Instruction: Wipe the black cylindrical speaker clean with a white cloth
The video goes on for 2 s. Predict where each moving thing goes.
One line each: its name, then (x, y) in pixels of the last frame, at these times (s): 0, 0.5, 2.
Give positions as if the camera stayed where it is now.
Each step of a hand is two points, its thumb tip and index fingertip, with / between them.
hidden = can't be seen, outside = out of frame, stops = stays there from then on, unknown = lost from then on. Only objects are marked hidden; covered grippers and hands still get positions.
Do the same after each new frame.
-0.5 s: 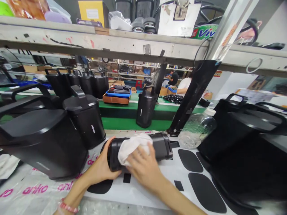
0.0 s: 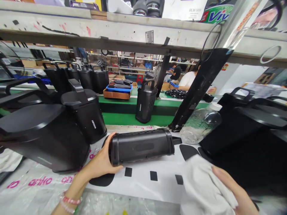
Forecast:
white cloth: (205, 188) (191, 162) (113, 163)
right hand: (206, 163)/(200, 165) (181, 175)/(179, 162) (114, 175)/(106, 163)

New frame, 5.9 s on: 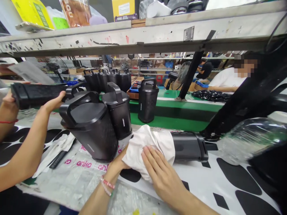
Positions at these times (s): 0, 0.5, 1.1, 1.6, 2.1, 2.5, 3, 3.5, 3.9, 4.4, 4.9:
white cloth: (148, 149) (152, 145) (157, 176) (208, 142) (175, 148) (146, 163) (211, 151) (207, 149) stops
right hand: (154, 165)/(141, 150) (154, 165)/(143, 147) (167, 173)/(155, 164) (213, 133)/(212, 139) (175, 162)/(167, 155) (159, 173)/(145, 171) (225, 136)/(226, 141) (219, 136)/(223, 144) stops

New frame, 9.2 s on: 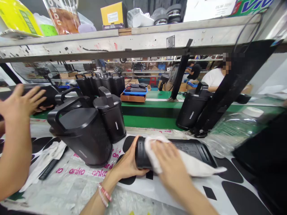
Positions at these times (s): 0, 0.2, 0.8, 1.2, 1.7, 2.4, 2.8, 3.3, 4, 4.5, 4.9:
black cylindrical speaker: (175, 154) (172, 155) (165, 157) (167, 160) (168, 159) (164, 158) stops
white cloth: (179, 158) (143, 159) (215, 172) (216, 172) (219, 169) (200, 168) outside (217, 185) (224, 196) stops
right hand: (161, 161)/(150, 145) (144, 175)/(137, 154) (218, 148)/(207, 151) (222, 153)/(209, 154) (225, 155)/(213, 155) (207, 196)/(196, 163) (254, 211)/(241, 192) (215, 188)/(211, 161) (205, 166)/(200, 153) (204, 166)/(197, 152) (202, 165)/(196, 152)

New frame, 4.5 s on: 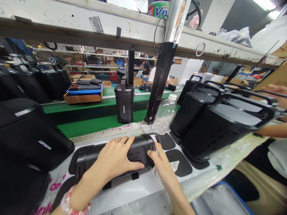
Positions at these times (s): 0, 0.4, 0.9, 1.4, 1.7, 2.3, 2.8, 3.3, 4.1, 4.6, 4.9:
black cylindrical speaker: (117, 157) (117, 157) (117, 157) (118, 157) (118, 157) (119, 158) (124, 157) (121, 155) (120, 163) (117, 164) (115, 166)
white cloth: (162, 167) (163, 167) (163, 168) (163, 168) (162, 168) (163, 169) (160, 169) (178, 178) (154, 141) (151, 144) (150, 144)
left hand: (141, 162)/(134, 138) (141, 163)/(134, 138) (141, 163)/(134, 138) (141, 163)/(133, 137) (141, 163)/(133, 138) (142, 164)/(134, 138) (145, 169)/(133, 139) (140, 159)/(132, 136) (137, 168)/(133, 141) (137, 168)/(132, 141) (138, 171)/(133, 143)
right hand: (150, 150)/(147, 139) (149, 149)/(146, 139) (149, 149)/(146, 139) (149, 149)/(146, 138) (149, 149)/(146, 139) (149, 148)/(147, 138) (148, 148)/(147, 141) (184, 166)/(178, 159) (162, 137)/(152, 135) (154, 132)/(156, 143) (154, 133)/(153, 143)

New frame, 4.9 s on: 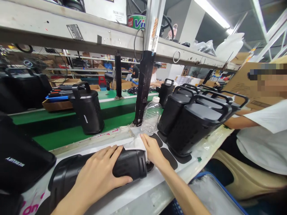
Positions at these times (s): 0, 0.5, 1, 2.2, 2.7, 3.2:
black cylindrical speaker: (101, 173) (103, 172) (103, 172) (121, 180) (105, 160) (104, 157)
white cloth: (137, 146) (142, 142) (156, 144) (159, 155) (148, 137) (151, 139)
left hand: (126, 174)/(121, 146) (126, 177)/(121, 147) (126, 179)/(121, 149) (113, 203)/(121, 157) (100, 174)/(110, 140) (100, 168)/(109, 139)
right hand: (141, 135)/(140, 144) (147, 129)/(148, 138) (160, 137)/(155, 143) (165, 151)/(162, 149) (159, 130)/(153, 131) (162, 128)/(155, 128)

